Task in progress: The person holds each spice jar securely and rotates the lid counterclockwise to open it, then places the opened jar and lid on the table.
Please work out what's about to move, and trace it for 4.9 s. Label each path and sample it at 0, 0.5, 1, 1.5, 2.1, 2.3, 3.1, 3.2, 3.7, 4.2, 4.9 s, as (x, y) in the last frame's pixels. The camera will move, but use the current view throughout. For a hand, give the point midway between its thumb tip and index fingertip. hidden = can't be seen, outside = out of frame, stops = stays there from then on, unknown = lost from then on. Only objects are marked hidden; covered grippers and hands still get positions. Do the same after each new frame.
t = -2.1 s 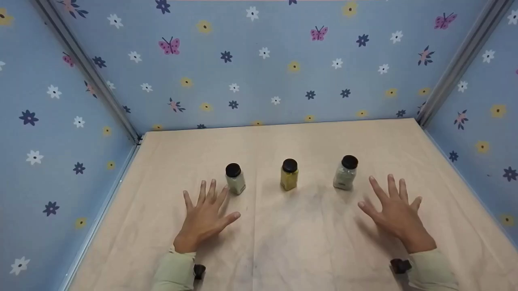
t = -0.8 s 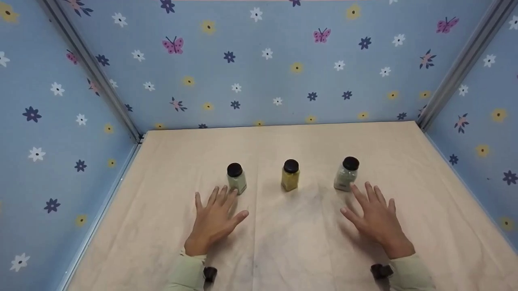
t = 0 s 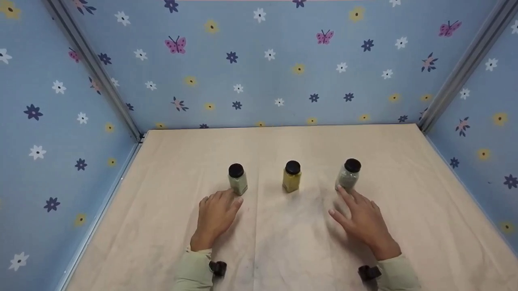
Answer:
left hand: (232, 191) (230, 187) (226, 185) (223, 182) (224, 178) stops
right hand: (328, 195) (319, 195) (309, 196) (300, 199) (300, 206) (300, 207) (301, 207) (301, 207) (299, 207) (299, 204) (288, 197)

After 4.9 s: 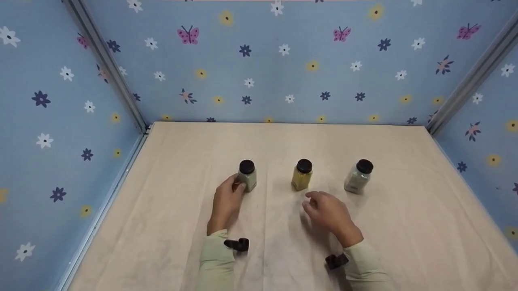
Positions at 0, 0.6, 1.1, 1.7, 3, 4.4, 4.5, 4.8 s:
right hand: (299, 196) (283, 187) (271, 181) (259, 170) (248, 162) (248, 160) stops

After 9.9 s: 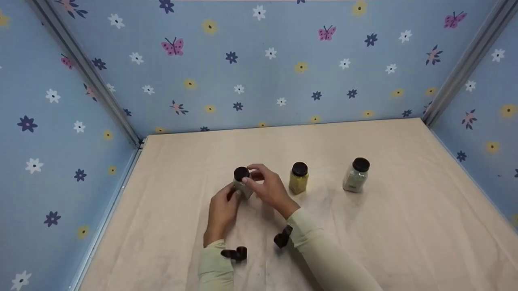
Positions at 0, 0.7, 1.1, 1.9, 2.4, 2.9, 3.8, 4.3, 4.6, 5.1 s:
black spice jar lid: (241, 174) (242, 173) (242, 174) (241, 174) (242, 170) (254, 168) (264, 183) (265, 193) (266, 195) (263, 202)
right hand: (240, 170) (241, 168) (238, 169) (236, 170) (237, 165) (248, 164) (258, 180) (258, 190) (258, 192) (256, 199)

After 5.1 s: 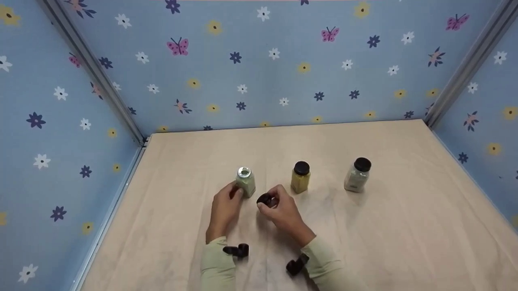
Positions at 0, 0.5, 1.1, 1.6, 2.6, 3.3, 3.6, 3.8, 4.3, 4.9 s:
black spice jar lid: (265, 200) (266, 203) (265, 206) (263, 207) (255, 215) (255, 218) (253, 221) (253, 223) (252, 225) (248, 227)
right hand: (258, 197) (256, 199) (252, 202) (249, 202) (243, 210) (244, 214) (245, 218) (246, 219) (243, 222) (243, 223)

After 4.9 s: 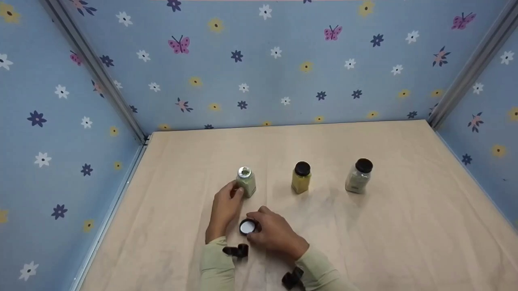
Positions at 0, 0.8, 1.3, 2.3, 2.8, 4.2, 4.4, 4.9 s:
left hand: (235, 180) (235, 180) (232, 181) (243, 194) (250, 195) (280, 184) (282, 180) (288, 175)
right hand: (243, 223) (243, 220) (248, 216) (267, 205) (279, 203) (301, 194) stops

